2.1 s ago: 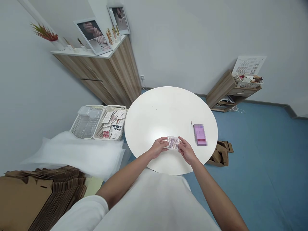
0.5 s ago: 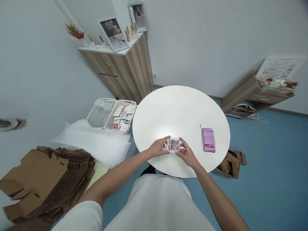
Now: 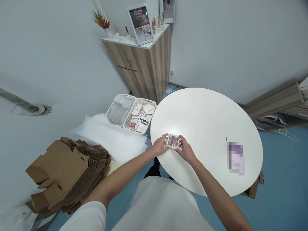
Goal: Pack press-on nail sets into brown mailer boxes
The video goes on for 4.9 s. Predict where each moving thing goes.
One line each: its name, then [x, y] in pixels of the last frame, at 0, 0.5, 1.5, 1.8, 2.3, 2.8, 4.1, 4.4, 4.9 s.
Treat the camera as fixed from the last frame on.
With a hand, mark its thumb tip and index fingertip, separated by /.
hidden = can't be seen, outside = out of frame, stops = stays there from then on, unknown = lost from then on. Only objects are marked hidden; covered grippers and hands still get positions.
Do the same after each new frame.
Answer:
clear case of press-on nails: [173, 141] [160, 127] [159, 124] stops
white foam wrapping sheet: hidden hidden hidden hidden hidden hidden [122, 147] [121, 147] [130, 136]
left hand: [170, 148]/[169, 134] [158, 134]/[156, 124] [157, 134]/[154, 124] [157, 134]/[153, 124] [156, 142]/[152, 134] [135, 159]/[132, 152] [115, 145]/[117, 146] [114, 147]/[116, 149] [125, 145]/[121, 144]
right hand: [176, 150]/[179, 136] [161, 133]/[164, 122] [160, 132]/[164, 125] [160, 134]/[166, 126] [165, 145]/[168, 137] [147, 153]/[146, 148] [115, 153]/[115, 146] [121, 139]/[126, 135] [136, 136]/[137, 134]

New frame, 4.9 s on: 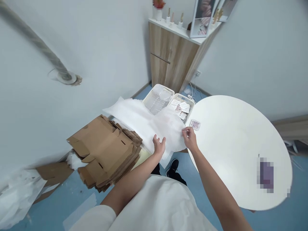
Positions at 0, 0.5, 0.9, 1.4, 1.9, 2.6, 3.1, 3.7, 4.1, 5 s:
clear case of press-on nails: [195, 125] [195, 125] [195, 125] [195, 125] [195, 125] [195, 125] [196, 126] [224, 161] [221, 169] [218, 169]
white foam wrapping sheet: [169, 130] [216, 146] [228, 155] [223, 161] [223, 162] [220, 159] stops
left hand: [164, 138]/[156, 135] [203, 148]/[199, 141] [214, 155]/[212, 149] [213, 156]/[213, 150] [213, 165]/[217, 162] [200, 138]/[198, 132] [192, 132]/[190, 125] [217, 164]/[218, 158] [214, 171]/[216, 166] [209, 171]/[218, 168]
right hand: [184, 132]/[184, 131] [237, 163]/[233, 159] [243, 178]/[240, 172] [237, 178]/[236, 172] [235, 179]/[232, 173] [211, 151]/[210, 144] [200, 136]/[201, 129] [230, 172]/[227, 168] [228, 180]/[224, 176] [223, 177]/[218, 174]

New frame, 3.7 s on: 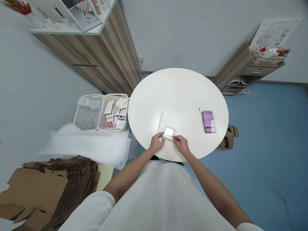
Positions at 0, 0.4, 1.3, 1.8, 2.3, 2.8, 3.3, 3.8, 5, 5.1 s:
clear case of press-on nails: [169, 133] [170, 140] [169, 141] [169, 143] [172, 148] hidden hidden hidden hidden hidden
left hand: [163, 139]/[163, 133] [163, 146]/[165, 141] [161, 148]/[167, 141] [164, 150]/[169, 144] [167, 151]/[170, 147] unknown
right hand: [174, 140]/[172, 137] [176, 146]/[173, 144] [174, 146]/[172, 145] [174, 149]/[171, 147] [177, 152]/[174, 147] [176, 137]/[175, 136] [176, 135]/[176, 135] [183, 138]/[186, 132] [171, 140]/[172, 139] [171, 140]/[172, 139]

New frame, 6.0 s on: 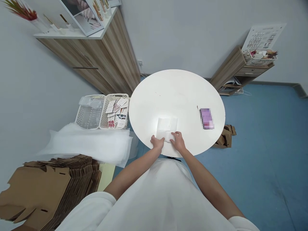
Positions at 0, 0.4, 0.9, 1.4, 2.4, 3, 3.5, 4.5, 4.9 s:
white foam wrapping sheet: [167, 130] [170, 130] [170, 129] [169, 130] [169, 135] [170, 132] [170, 131] [169, 130] [145, 117]
left hand: [163, 138]/[154, 135] [165, 138]/[164, 139] [171, 136]/[172, 137] [167, 138]/[166, 130] [168, 150]/[171, 136] [167, 136]/[167, 133] [167, 132]/[165, 130] [166, 134]/[165, 130] [145, 125]/[141, 119]
right hand: [172, 140]/[172, 133] [171, 140]/[172, 133] [171, 140]/[172, 134] [173, 139]/[175, 130] [172, 149]/[169, 136] [173, 134]/[172, 134] [173, 131]/[175, 128] [173, 135]/[173, 130] [148, 123]/[148, 119]

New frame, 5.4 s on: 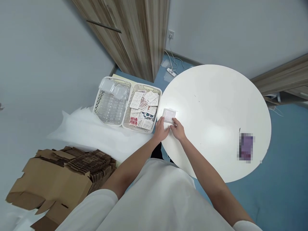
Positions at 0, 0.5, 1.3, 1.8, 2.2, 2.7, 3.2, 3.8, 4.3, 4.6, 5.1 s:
brown cardboard mailer box blank: [52, 189] [52, 189] [52, 189] [59, 190] [46, 198] [45, 204] [24, 215] [113, 187] [203, 162] [213, 157] [209, 148]
left hand: [169, 127]/[165, 117] [170, 138]/[165, 127] [130, 189]/[127, 182] [84, 204]/[82, 198] [77, 211]/[77, 201] [72, 209]/[81, 200] outside/[56, 226] [104, 208]/[89, 200] [176, 166]/[176, 160] [188, 159]/[190, 157] [185, 147]/[183, 140]
right hand: [172, 126]/[172, 118] [180, 138]/[181, 130] [139, 174]/[138, 169] [86, 175]/[84, 169] [67, 179]/[71, 177] [70, 205]/[73, 193] [63, 206]/[71, 185] [147, 178]/[147, 160] [227, 172]/[223, 161] [231, 170]/[227, 161] [222, 164]/[225, 157]

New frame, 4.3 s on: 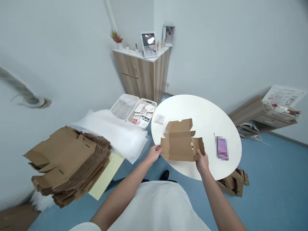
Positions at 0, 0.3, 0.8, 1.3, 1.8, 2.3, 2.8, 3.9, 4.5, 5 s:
brown cardboard mailer box blank: [180, 142] [190, 145] [189, 142] [190, 142] [190, 142] [189, 141] [189, 139] [186, 140] stops
left hand: [161, 149]/[162, 147] [171, 146]/[173, 146] [171, 140]/[169, 136] [177, 152]/[182, 149] [177, 149]/[185, 141] [179, 152]/[187, 138] [182, 151]/[181, 133] [175, 142]/[174, 139] [176, 143]/[173, 138] [178, 154]/[179, 136]
right hand: [198, 150]/[197, 146] [206, 156]/[204, 153] [202, 157]/[205, 154] [203, 143]/[205, 140] [202, 140]/[200, 137] [201, 141]/[199, 137] [190, 156]/[192, 141] [186, 159]/[189, 141] [187, 159]/[188, 141] [188, 157]/[191, 141]

